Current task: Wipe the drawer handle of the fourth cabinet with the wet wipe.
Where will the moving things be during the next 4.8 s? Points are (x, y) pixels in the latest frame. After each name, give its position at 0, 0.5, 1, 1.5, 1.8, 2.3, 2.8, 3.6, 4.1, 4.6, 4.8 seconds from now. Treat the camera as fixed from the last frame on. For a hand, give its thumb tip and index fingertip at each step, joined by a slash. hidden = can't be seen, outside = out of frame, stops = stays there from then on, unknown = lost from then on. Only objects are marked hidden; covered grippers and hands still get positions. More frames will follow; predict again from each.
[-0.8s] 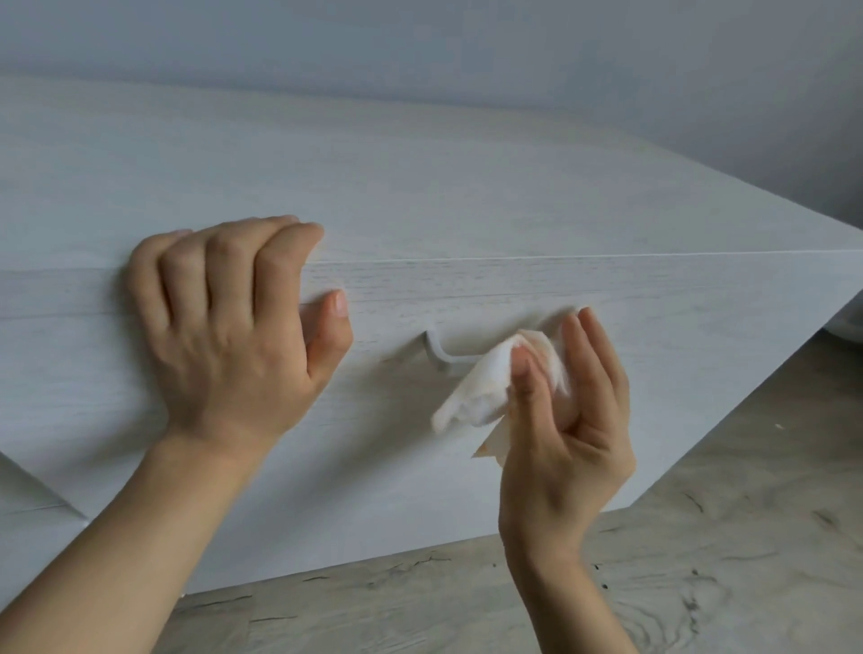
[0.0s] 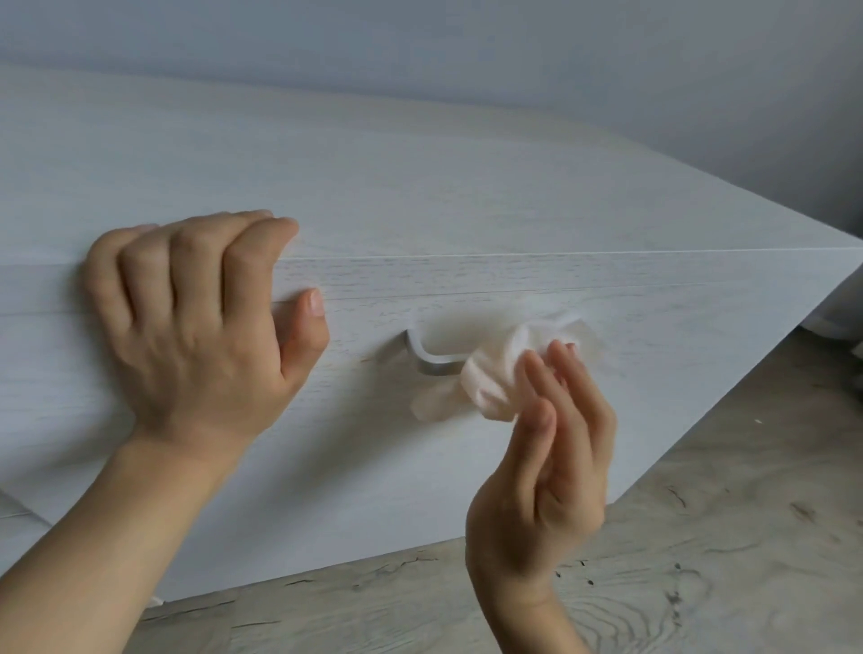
stained white wet wipe: (502, 371) (499, 363) (471, 374) (460, 391) (451, 409) (506, 363) (464, 341) (470, 359) (471, 345) (464, 355) (467, 352)
right hand: (544, 396)/(532, 362) (454, 378)/(562, 330) (443, 364)/(537, 314) (457, 371)/(503, 317) (482, 382)/(497, 331) (550, 304)/(557, 309) (404, 351)/(530, 304) (432, 366)/(537, 318) (403, 340)/(552, 304) (410, 346)/(533, 303) (432, 331)/(544, 287)

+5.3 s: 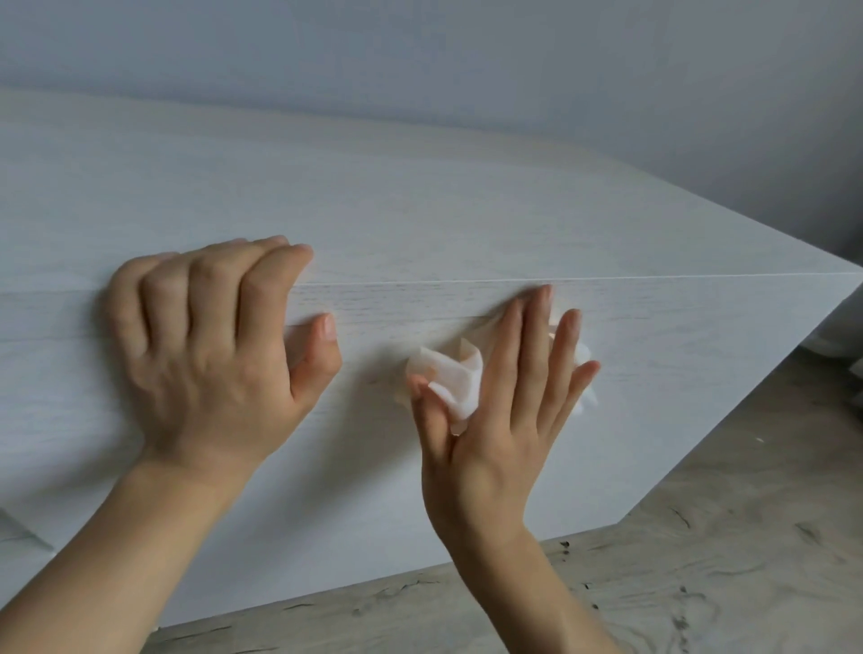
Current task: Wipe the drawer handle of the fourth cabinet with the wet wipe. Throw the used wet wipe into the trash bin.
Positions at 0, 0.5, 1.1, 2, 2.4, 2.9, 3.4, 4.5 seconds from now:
stained white wet wipe: (461, 371) (464, 361) (484, 380) (590, 353) hidden hidden hidden hidden
left hand: (312, 293)/(285, 241) (311, 288)/(281, 236) (311, 285)/(276, 233) (307, 339)/(287, 291) unknown
right hand: (441, 356)/(533, 295) (422, 345)/(551, 300) (430, 380)/(558, 324) (593, 310)/(610, 267) unknown

